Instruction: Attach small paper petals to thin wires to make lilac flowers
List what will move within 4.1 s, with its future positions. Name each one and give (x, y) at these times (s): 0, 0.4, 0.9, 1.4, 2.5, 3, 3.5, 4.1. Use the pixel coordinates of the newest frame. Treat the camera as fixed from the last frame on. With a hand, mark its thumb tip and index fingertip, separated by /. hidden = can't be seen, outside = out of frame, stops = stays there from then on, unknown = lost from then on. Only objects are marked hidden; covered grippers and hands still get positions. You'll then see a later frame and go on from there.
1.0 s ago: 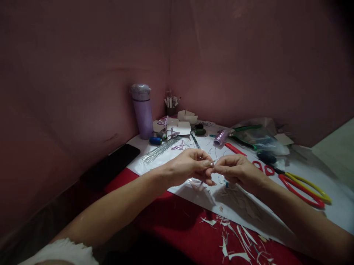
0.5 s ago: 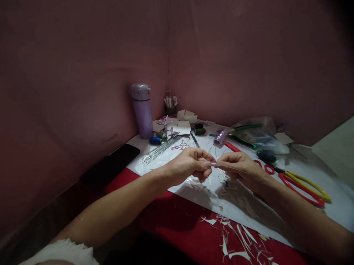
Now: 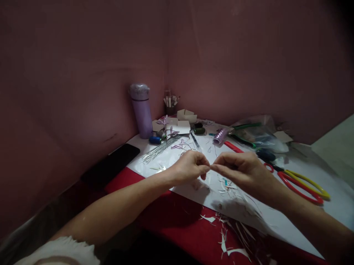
thin wire with small lilac paper petals: (210, 167) (204, 151) (201, 156) (207, 171) (208, 164) (201, 152) (207, 168) (210, 175)
left hand: (211, 169)/(209, 170) (205, 151)/(201, 153) (199, 158)/(199, 160) (204, 171)/(205, 173) (209, 163)/(208, 165) (202, 152)/(199, 154) (205, 170)/(207, 172) (210, 176)/(209, 180)
right hand: (213, 166)/(218, 176) (204, 167)/(204, 173) (208, 168)/(213, 177) (212, 161)/(217, 170) (206, 168)/(209, 175) (204, 174)/(206, 183) (208, 170)/(215, 180) (210, 164)/(213, 171)

